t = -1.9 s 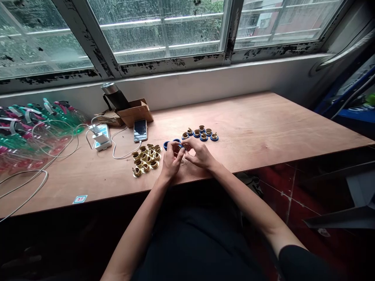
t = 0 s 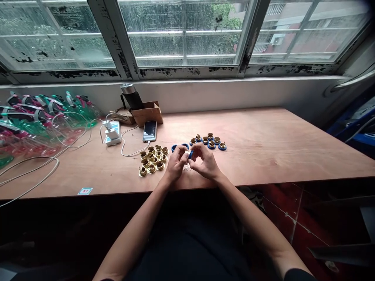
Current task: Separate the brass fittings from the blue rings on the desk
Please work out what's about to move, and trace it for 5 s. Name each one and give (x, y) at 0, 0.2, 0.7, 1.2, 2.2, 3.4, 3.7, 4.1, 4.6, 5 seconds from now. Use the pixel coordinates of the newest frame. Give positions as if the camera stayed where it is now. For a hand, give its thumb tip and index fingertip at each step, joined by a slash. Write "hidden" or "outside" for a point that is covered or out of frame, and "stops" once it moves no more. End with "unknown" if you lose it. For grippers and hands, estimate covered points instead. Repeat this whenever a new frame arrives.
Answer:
brass fitting: (189, 153) (188, 153) (183, 152) (172, 142) (173, 146) (170, 149) (133, 145) (134, 158) (134, 156) (137, 156)
blue ring: (191, 155) (191, 154) (188, 152) (184, 135) hidden (183, 145) stops
left hand: (189, 153)/(187, 152) (190, 152)/(187, 151) (188, 152)/(184, 152) (170, 145)/(173, 143) (172, 140)/(176, 144) (180, 144)/(178, 151) (148, 144)/(142, 144) (142, 165)/(138, 159) (143, 165)/(138, 157) (140, 156)/(134, 151)
right hand: (189, 161)/(191, 152) (188, 161)/(191, 150) (186, 158)/(188, 150) (183, 141)/(182, 134) (180, 155)/(179, 149) (193, 148)/(197, 154) (188, 162)/(189, 164) (189, 167)/(189, 169) (192, 164)/(188, 164) (220, 147)/(227, 140)

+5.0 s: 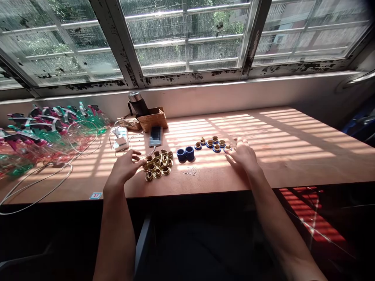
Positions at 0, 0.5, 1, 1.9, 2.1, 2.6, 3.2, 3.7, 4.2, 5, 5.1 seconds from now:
brass fitting: (228, 147) (222, 153) (201, 156) (198, 157) (197, 158) (198, 157) stops
blue ring: (227, 151) (221, 155) (198, 156) (197, 159) (197, 159) (197, 158) stops
left hand: (147, 161)/(141, 156) (191, 158)/(189, 158) (197, 158)/(197, 160) (199, 159)/(196, 158) (199, 159)/(194, 156) stops
right hand: (226, 150)/(233, 142) (218, 153)/(222, 152) (198, 161)/(193, 152) (201, 163)/(194, 155) (199, 163)/(193, 154) stops

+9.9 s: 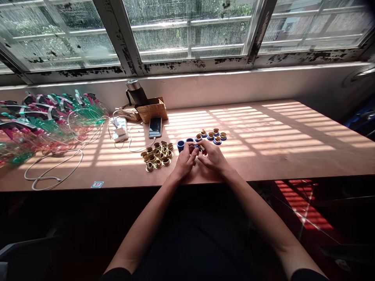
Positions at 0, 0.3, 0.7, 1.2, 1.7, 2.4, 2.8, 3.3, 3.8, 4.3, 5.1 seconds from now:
brass fitting: (200, 148) (201, 148) (201, 148) (199, 148) (197, 148) (198, 149) (197, 150) (197, 151) (195, 150) (193, 149) (192, 145)
left hand: (198, 149)/(196, 147) (199, 150)/(197, 147) (198, 149)/(197, 146) (198, 151)/(198, 147) (195, 149)/(197, 146) (196, 151)/(202, 149) (195, 152)/(200, 149) (195, 152)/(199, 150) (193, 152)/(197, 150) (191, 151)/(196, 148) (190, 146)/(188, 144)
right hand: (198, 153)/(195, 147) (199, 153)/(195, 147) (198, 152)/(197, 147) (200, 153)/(195, 146) (197, 155)/(195, 146) (196, 158)/(203, 152) (195, 158)/(201, 152) (195, 158)/(202, 153) (193, 158)/(199, 152) (191, 156)/(196, 151) (195, 151)/(202, 145)

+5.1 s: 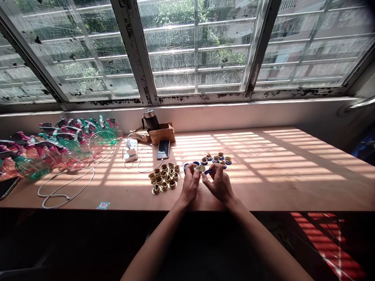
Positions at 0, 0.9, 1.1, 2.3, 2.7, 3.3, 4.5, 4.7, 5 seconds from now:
brass fitting: (200, 169) (137, 152) (130, 155) (195, 176) (198, 173) (195, 178) (197, 178) stops
blue ring: (207, 172) (186, 165) stops
left hand: (198, 169)/(196, 166) (140, 150)/(134, 152) (136, 150)/(131, 151) (195, 163)/(195, 180) (198, 166)/(196, 175) (193, 167)/(197, 178) (195, 170)/(198, 180) stops
right hand: (203, 175)/(209, 169) (183, 168)/(185, 164) (183, 168)/(185, 164) (196, 183)/(197, 182) (197, 180)/(201, 181) (198, 184)/(199, 183) (198, 183)/(203, 185) (199, 182)/(203, 185) (203, 179)/(207, 183)

